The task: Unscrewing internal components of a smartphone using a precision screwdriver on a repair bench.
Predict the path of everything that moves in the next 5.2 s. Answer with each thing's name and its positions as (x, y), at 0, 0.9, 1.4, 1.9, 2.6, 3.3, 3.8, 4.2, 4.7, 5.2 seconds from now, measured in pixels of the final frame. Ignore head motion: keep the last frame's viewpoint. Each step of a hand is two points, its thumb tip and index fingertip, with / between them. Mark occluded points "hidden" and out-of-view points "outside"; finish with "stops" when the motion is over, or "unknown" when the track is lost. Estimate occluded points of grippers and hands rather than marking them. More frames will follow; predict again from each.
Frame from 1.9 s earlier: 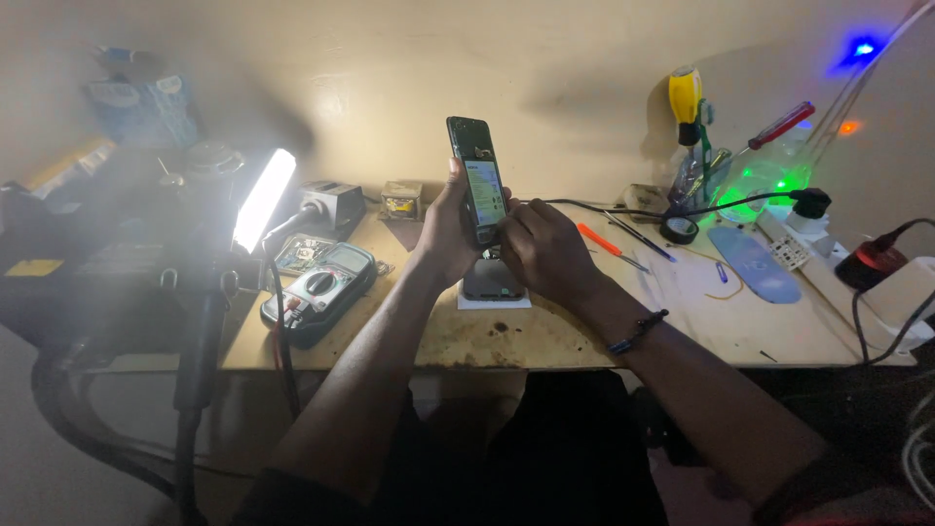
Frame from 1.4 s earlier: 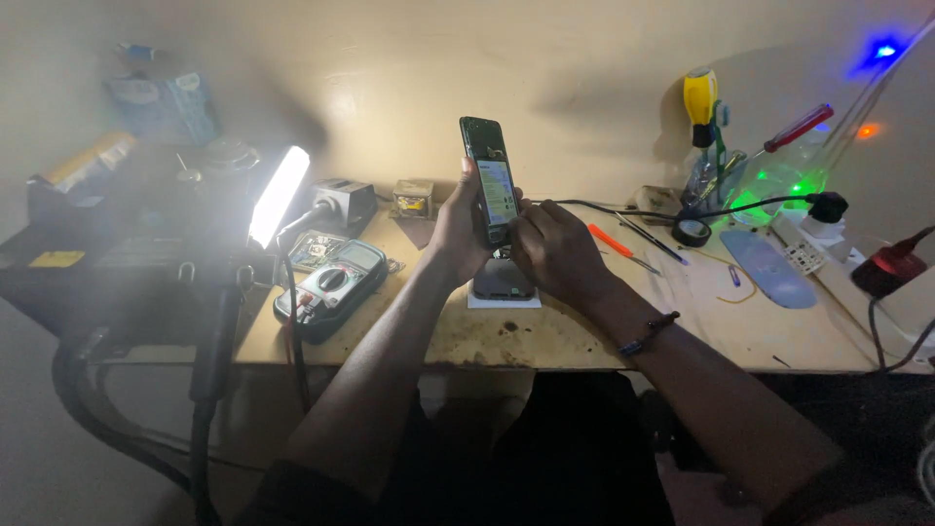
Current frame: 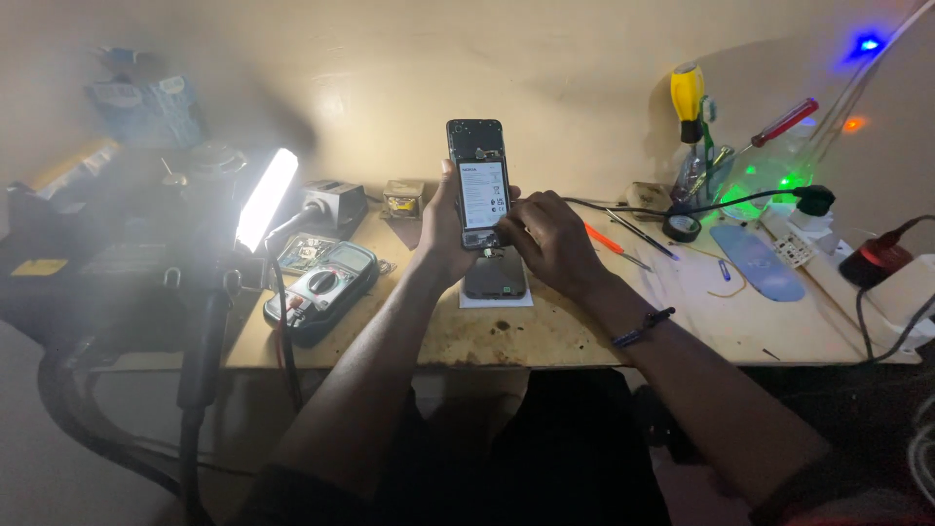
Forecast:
opened black smartphone with white battery label: (479, 184) (473, 180) (463, 179) (464, 178) (454, 180) (445, 179) (441, 179) (444, 178) stops
thin metal tweezers: hidden (571, 242) hidden hidden (521, 205) (511, 223) (510, 215) hidden hidden hidden
small phone circuit board: (489, 238) (493, 235) (484, 233) (483, 233) (479, 228) (473, 219) stops
left hand: (445, 162)/(494, 166) (440, 155)/(497, 163) (430, 155)/(486, 162) (433, 156)/(488, 163) (416, 161)/(472, 165) (407, 167)/(457, 164) (406, 164)/(451, 162) (410, 164)/(454, 164) (416, 162)/(463, 162) (415, 167)/(463, 165)
right hand: (499, 223)/(507, 223) (580, 174)/(569, 188) (566, 240)/(568, 240) (566, 222)/(568, 220) (518, 207)/(525, 199) (509, 233)/(497, 225) (515, 217)/(510, 213) (506, 229)/(500, 227) stops

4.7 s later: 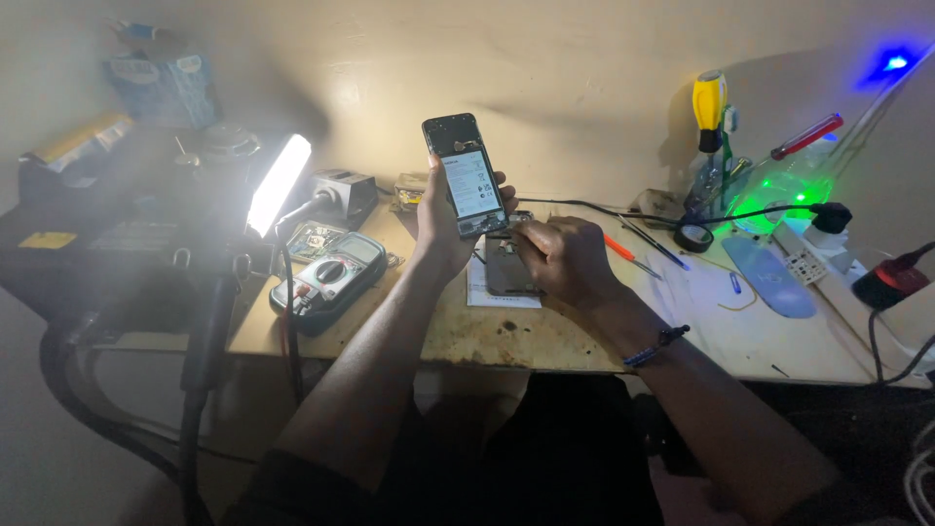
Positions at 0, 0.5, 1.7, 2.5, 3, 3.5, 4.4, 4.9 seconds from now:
left hand: (432, 157)/(479, 160) (430, 162)/(479, 162) (441, 161)/(487, 169) (437, 162)/(487, 168) (440, 157)/(488, 165) (442, 155)/(492, 163) (446, 159)/(496, 167) (446, 163)/(497, 173)
right hand: (514, 235)/(512, 230) (517, 230)/(512, 230) (520, 233)/(518, 242) (522, 228)/(518, 229) (537, 218)/(525, 225) (537, 221)/(521, 223) (530, 222)/(515, 227) (528, 222)/(515, 227)

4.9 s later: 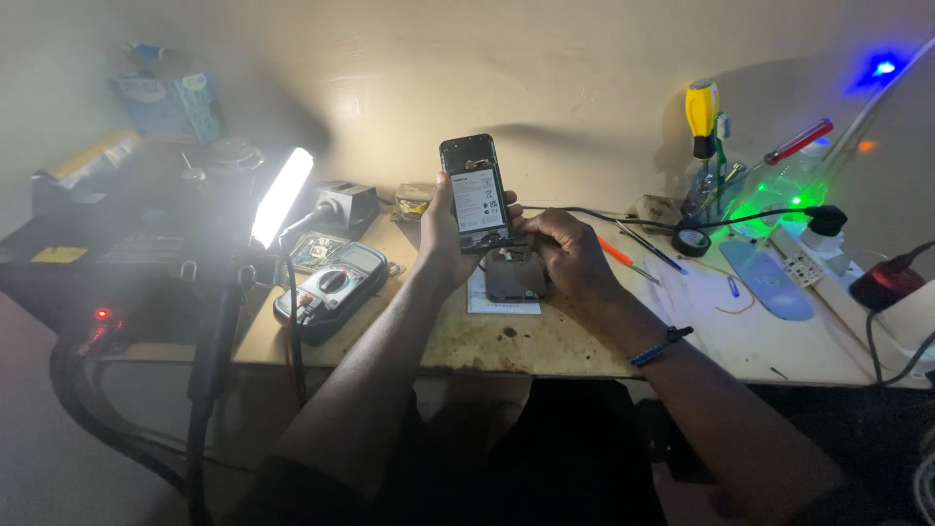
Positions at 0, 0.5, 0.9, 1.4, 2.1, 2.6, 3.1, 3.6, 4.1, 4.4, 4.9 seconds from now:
opened black smartphone with white battery label: (475, 193) (474, 194) (461, 189) (455, 189) (453, 191) (462, 193) (462, 195) (461, 195) (461, 194) (462, 195) (470, 198)
thin metal tweezers: hidden hidden (541, 217) (538, 211) (525, 226) (543, 212) (540, 217) (526, 228) (526, 229) (527, 229) (534, 221)
left hand: (444, 174)/(494, 183) (442, 172)/(490, 183) (458, 173)/(481, 174) (484, 180)/(495, 169) (480, 176)/(486, 173) (481, 178)/(504, 173) (485, 186)/(502, 179) (485, 187)/(501, 181) (486, 185)/(503, 179) stops
right hand: (525, 231)/(512, 235) (525, 228)/(514, 236) (545, 221)/(534, 216) (541, 208)/(535, 200) (525, 227)/(516, 216) (540, 214)/(538, 210) (555, 210)/(535, 214) (537, 230)/(515, 224) (537, 226)/(514, 224) (535, 225)/(516, 224) (539, 217)/(536, 210)

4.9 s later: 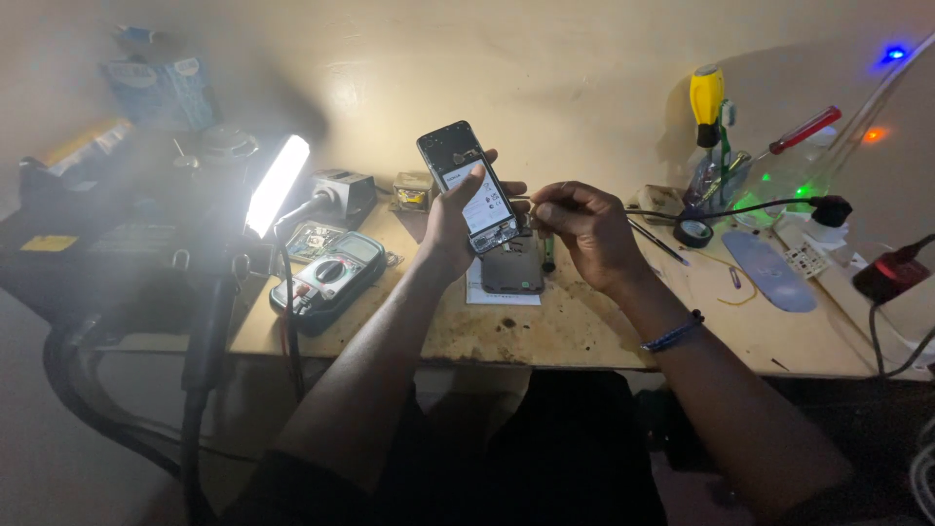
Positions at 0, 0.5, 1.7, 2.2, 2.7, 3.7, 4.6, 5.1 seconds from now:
thin metal tweezers: (533, 210) (547, 204) (516, 230) (523, 218) (529, 212) (576, 249) hidden hidden
left hand: (480, 167)/(494, 155) (461, 157)/(502, 161) (443, 155)/(489, 157) (440, 155)/(484, 155) (449, 154)/(495, 159) (446, 134)/(504, 160) (438, 144)/(504, 160) (430, 141)/(496, 154)
right hand: (538, 206)/(535, 199) (549, 197)/(544, 192) (518, 235)/(509, 225) (530, 214)/(521, 207) (529, 209)/(519, 196) (551, 208)/(547, 201) (528, 205)/(523, 201) (580, 240)/(584, 242)

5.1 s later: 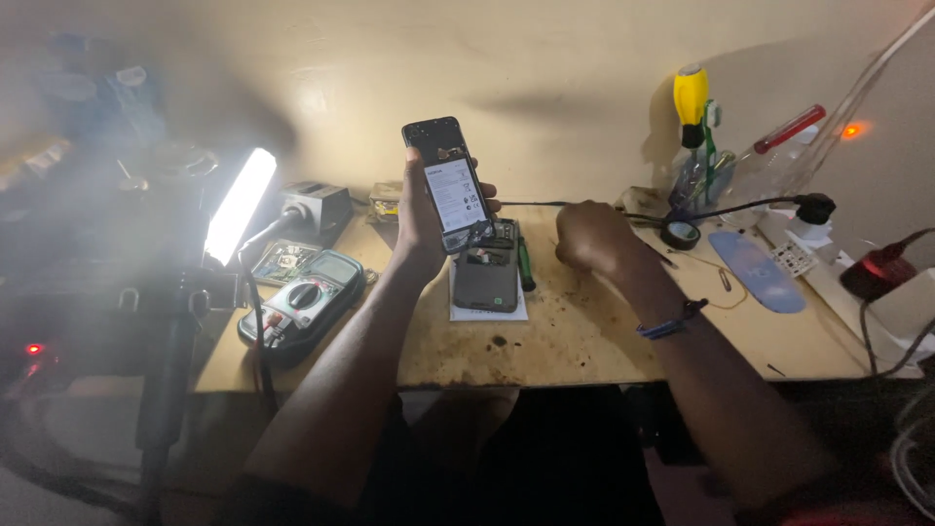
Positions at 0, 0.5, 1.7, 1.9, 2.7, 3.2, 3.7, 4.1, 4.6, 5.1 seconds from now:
thin metal tweezers: hidden hidden (502, 211) (503, 228) (487, 263) hidden hidden hidden hidden hidden
left hand: (408, 151)/(479, 162) (410, 149)/(478, 165) (399, 153)/(469, 160) (399, 155)/(470, 160) (410, 160)/(471, 167) (415, 163)/(474, 173) (417, 167)/(474, 176) (415, 168)/(474, 180) (413, 173)/(472, 179) (407, 171)/(463, 179)
right hand: (567, 245)/(571, 247) (558, 243)/(558, 250) (497, 236)/(492, 202) (490, 230)/(479, 222) (478, 259)/(465, 257) (474, 268)/(456, 263) (492, 263)/(450, 260) (488, 268)/(452, 264) (488, 273)/(450, 260) (483, 267)/(448, 255)

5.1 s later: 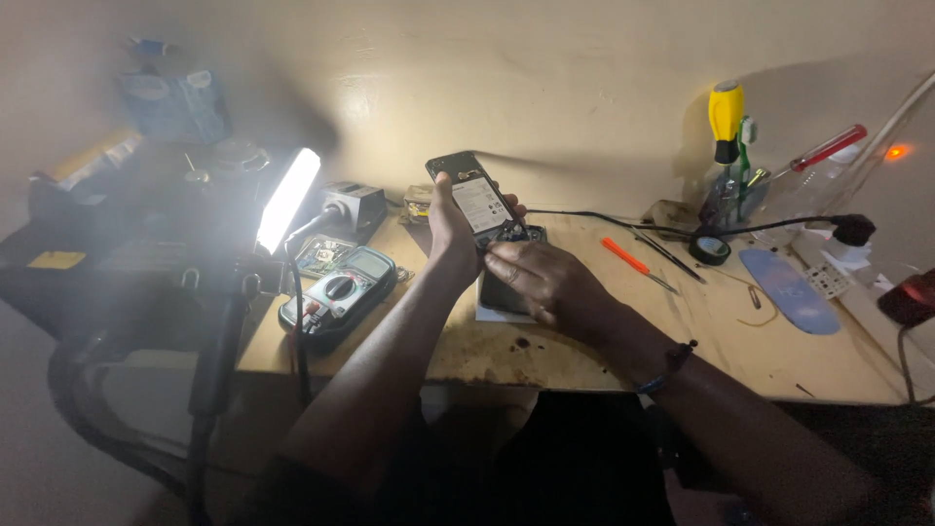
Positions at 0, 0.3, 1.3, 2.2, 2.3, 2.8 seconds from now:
thin metal tweezers: hidden (515, 244) (592, 201) (614, 231) (615, 232) hidden
small phone circuit board: (508, 232) (507, 230) (555, 207) (589, 282) stops
left hand: (443, 176)/(496, 186) (440, 173)/(493, 183) (491, 171)/(513, 187) stops
right hand: (513, 271)/(480, 258) (519, 253)/(500, 242) (611, 188)/(595, 181) (605, 220)/(595, 226) (608, 216)/(594, 224) (600, 248)/(602, 239)

